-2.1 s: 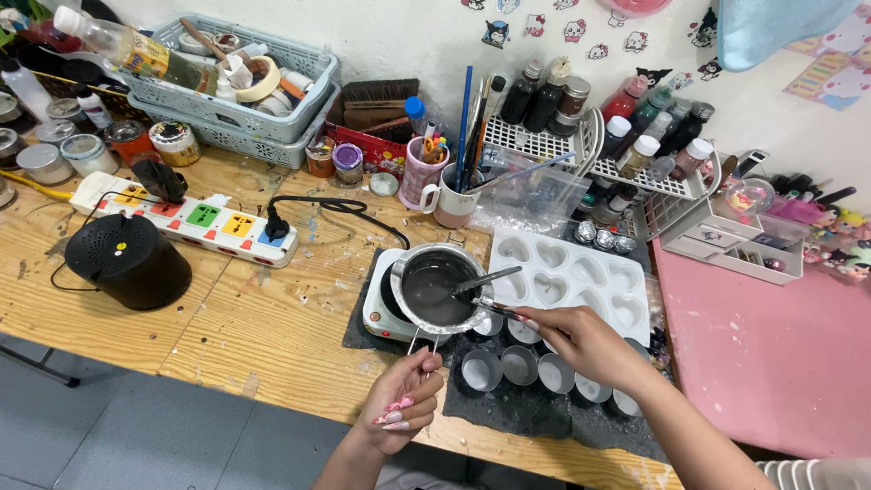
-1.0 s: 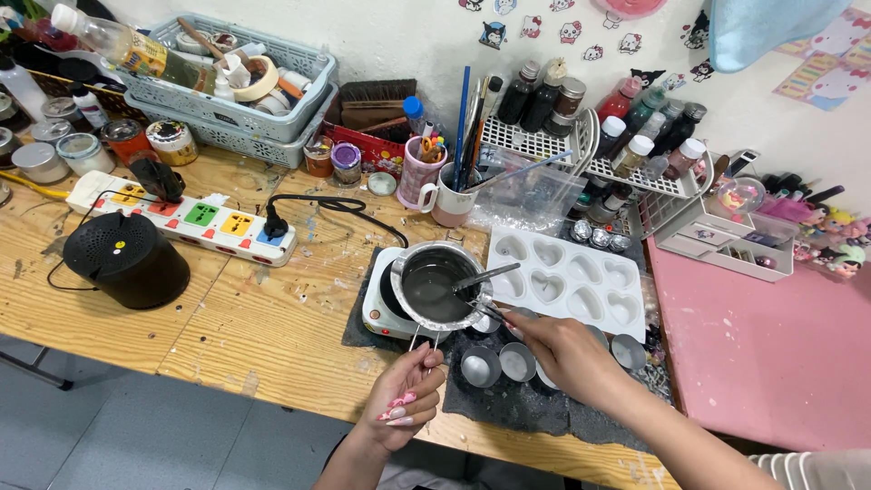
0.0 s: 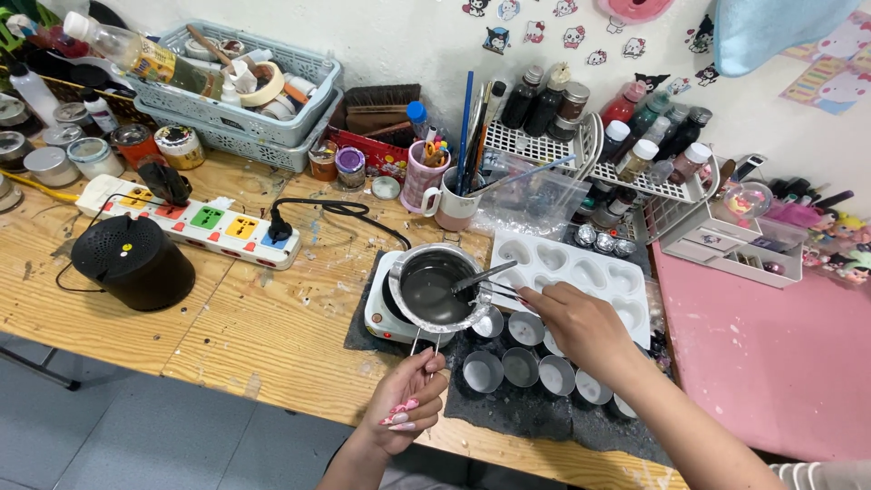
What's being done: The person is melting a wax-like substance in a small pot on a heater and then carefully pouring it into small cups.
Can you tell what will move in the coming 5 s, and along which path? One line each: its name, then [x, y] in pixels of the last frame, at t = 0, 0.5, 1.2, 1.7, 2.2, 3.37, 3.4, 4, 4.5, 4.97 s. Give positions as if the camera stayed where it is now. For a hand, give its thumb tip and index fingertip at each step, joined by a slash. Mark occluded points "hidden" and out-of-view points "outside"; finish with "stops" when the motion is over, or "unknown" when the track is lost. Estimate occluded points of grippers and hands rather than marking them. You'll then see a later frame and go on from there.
metal tweezers: [506, 291] [498, 297] [495, 293] [481, 305] hidden [509, 289] [511, 291] [515, 290] [517, 297] [513, 299]
left hand: [424, 349]/[429, 369] [424, 347]/[430, 367] [427, 350]/[433, 370] [427, 350]/[433, 371] [432, 351]/[442, 372] [438, 350]/[447, 373] [437, 350]/[446, 372] [410, 330]/[422, 356] stops
right hand: [545, 317]/[521, 289] [537, 320]/[511, 293] [535, 310]/[511, 289] [511, 313]/[500, 312] [489, 299]/[489, 299] [536, 292]/[530, 285] [542, 296]/[535, 289] [546, 302]/[535, 285] [542, 311]/[530, 297] [541, 318]/[527, 300]

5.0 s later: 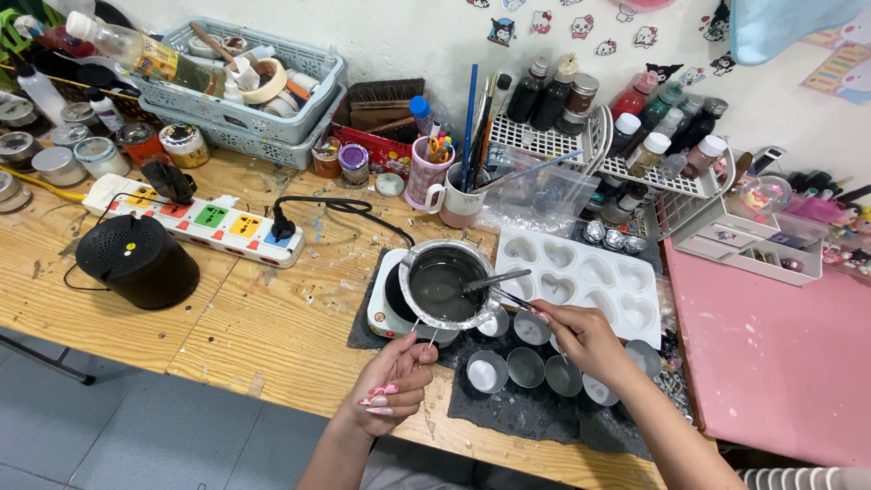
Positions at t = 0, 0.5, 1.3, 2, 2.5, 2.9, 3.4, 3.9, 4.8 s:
metal tweezers: [517, 301] [515, 307] [511, 315] [494, 320] [495, 307] [496, 307] [497, 306] [520, 327] [739, 386]
left hand: [410, 334]/[417, 358] [411, 335]/[417, 361] [411, 335]/[422, 362] [417, 342]/[432, 368] [421, 342]/[439, 367] [433, 350]/[455, 373] [439, 354]/[463, 377] [439, 349]/[462, 371] [446, 357]/[460, 371]
right hand: [546, 321]/[532, 302] [545, 327]/[531, 307] [532, 335]/[522, 321] [519, 349]/[514, 321] [505, 318]/[514, 305] [472, 302]/[485, 294] [504, 313]/[517, 302] [543, 349]/[536, 331] [743, 404]/[750, 409]

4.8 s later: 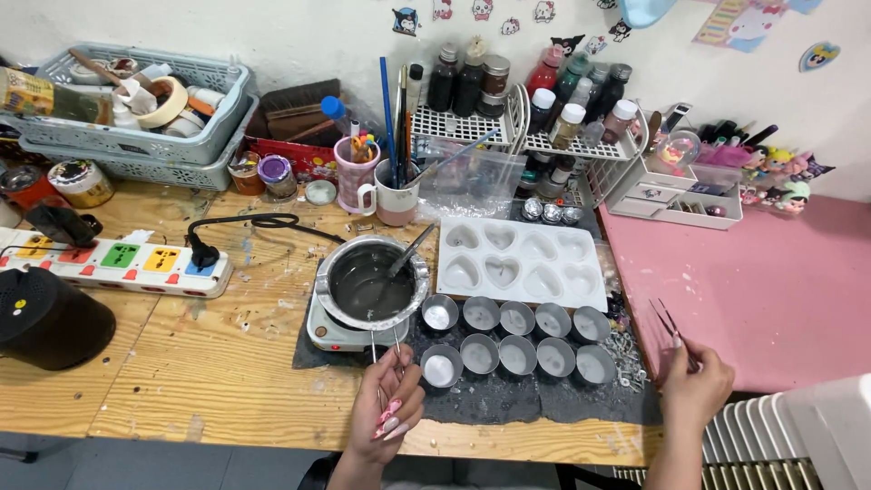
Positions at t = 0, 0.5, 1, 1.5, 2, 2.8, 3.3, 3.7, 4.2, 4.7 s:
metal tweezers: [671, 328] [646, 326] stops
metal spoon: [410, 252] [410, 252] [399, 255] [395, 265] [415, 285] [413, 302] [416, 277] [405, 276] [410, 275] [417, 296]
right hand: [679, 343]/[685, 347] [668, 333]/[682, 328] [423, 246]/[425, 220] [418, 266]/[415, 259] [438, 278]/[427, 277] [435, 292]/[426, 296] [456, 278]/[443, 275] [433, 290]/[428, 282] [441, 290]/[435, 283] [447, 301]/[443, 296]

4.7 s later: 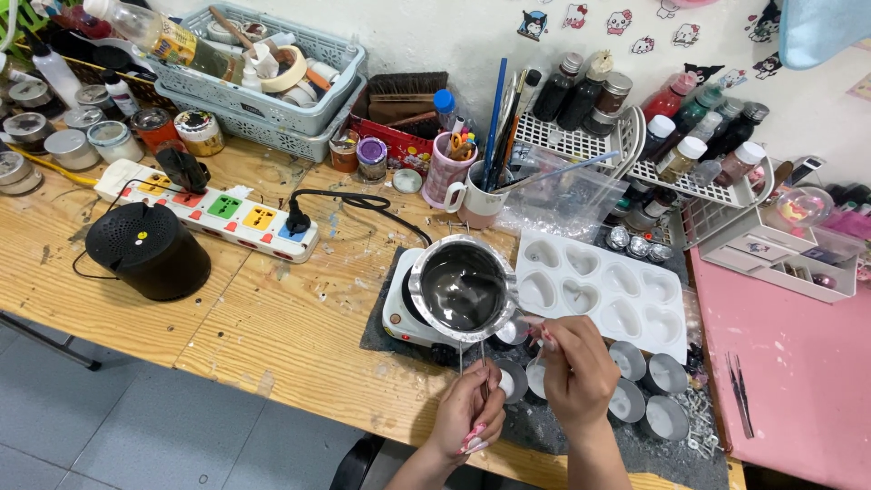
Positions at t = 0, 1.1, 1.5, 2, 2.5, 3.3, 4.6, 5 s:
metal spoon: [514, 313] [506, 301] [490, 315] [489, 322] [493, 332] [505, 324] [785, 440] [770, 425]
right hand: [551, 326]/[549, 320] [534, 317]/[532, 312] [529, 325]/[520, 324] [540, 337]/[529, 332] [541, 357]/[535, 353] [563, 328]/[544, 327] outside [823, 479]/[805, 463]

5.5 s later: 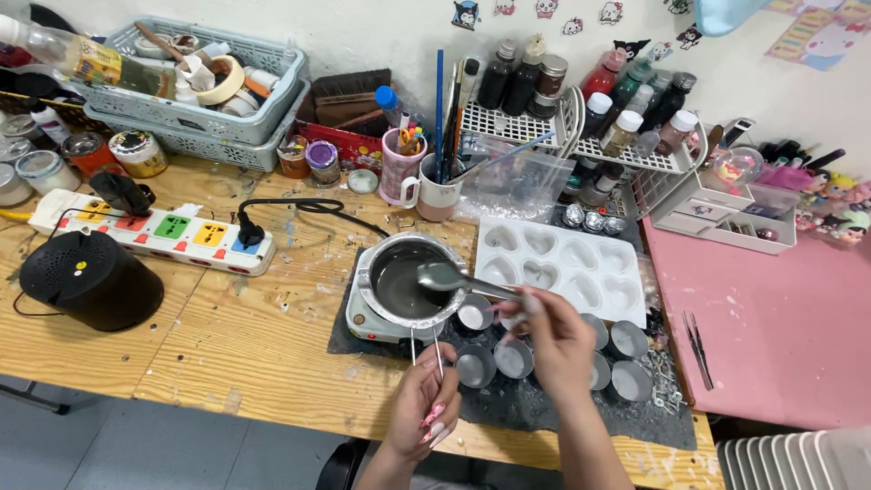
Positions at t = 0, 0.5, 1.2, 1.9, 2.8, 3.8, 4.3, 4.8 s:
metal spoon: [476, 286] [458, 295] stops
white silicone heart mold: [559, 268] [559, 268] [559, 268] [562, 261] [578, 240] [570, 251] stops
translucent wax heart: [539, 274] [539, 274] [539, 274] [539, 274] [552, 260] [576, 255] [581, 262] [589, 258]
left hand: [429, 358]/[451, 360] [415, 356]/[442, 360] [385, 356]/[444, 346] [588, 394]/[582, 362] [567, 275]/[579, 275] [573, 274]/[576, 273] [556, 270]/[575, 280] [573, 273]/[579, 266]
right hand: [531, 302]/[518, 288] [509, 301]/[506, 275] [691, 342]/[671, 333] [649, 292]/[664, 294] [674, 225]/[679, 227] [670, 276]/[699, 247] [586, 294]/[608, 243] [594, 297]/[623, 241]

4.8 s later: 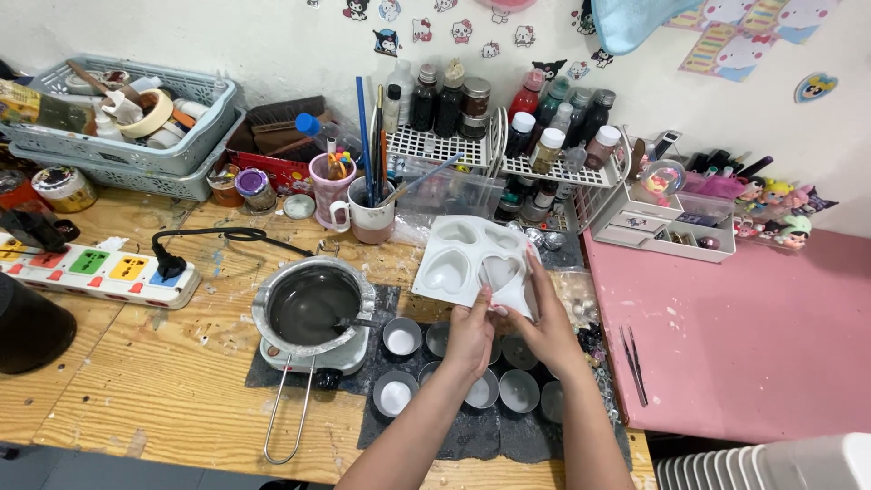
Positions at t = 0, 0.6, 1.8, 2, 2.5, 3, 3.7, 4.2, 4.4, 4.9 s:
white silicone heart mold: [483, 263] [483, 264] [496, 283] [503, 281] [497, 279] [493, 278] [515, 296] [500, 253] [503, 260] [481, 269]
translucent wax heart: [499, 272] [501, 275] [424, 267] [342, 279] [302, 306] [292, 306] stops
left hand: [483, 288]/[492, 280] [508, 301]/[503, 286] [502, 300]/[492, 279] [506, 306]/[504, 300] [509, 305]/[528, 302] [501, 300]/[510, 292] [496, 309]/[500, 292] [504, 309]/[512, 296] [523, 334]/[530, 336] [489, 295]/[463, 256]
right hand: [498, 312]/[524, 254] [520, 311]/[532, 257] [444, 261]/[444, 248] [361, 273]/[360, 258] [318, 311]/[311, 293] [353, 278]/[349, 262] [520, 244]/[518, 249] [515, 208]/[516, 197] [520, 212]/[521, 199] [484, 255]/[482, 232]

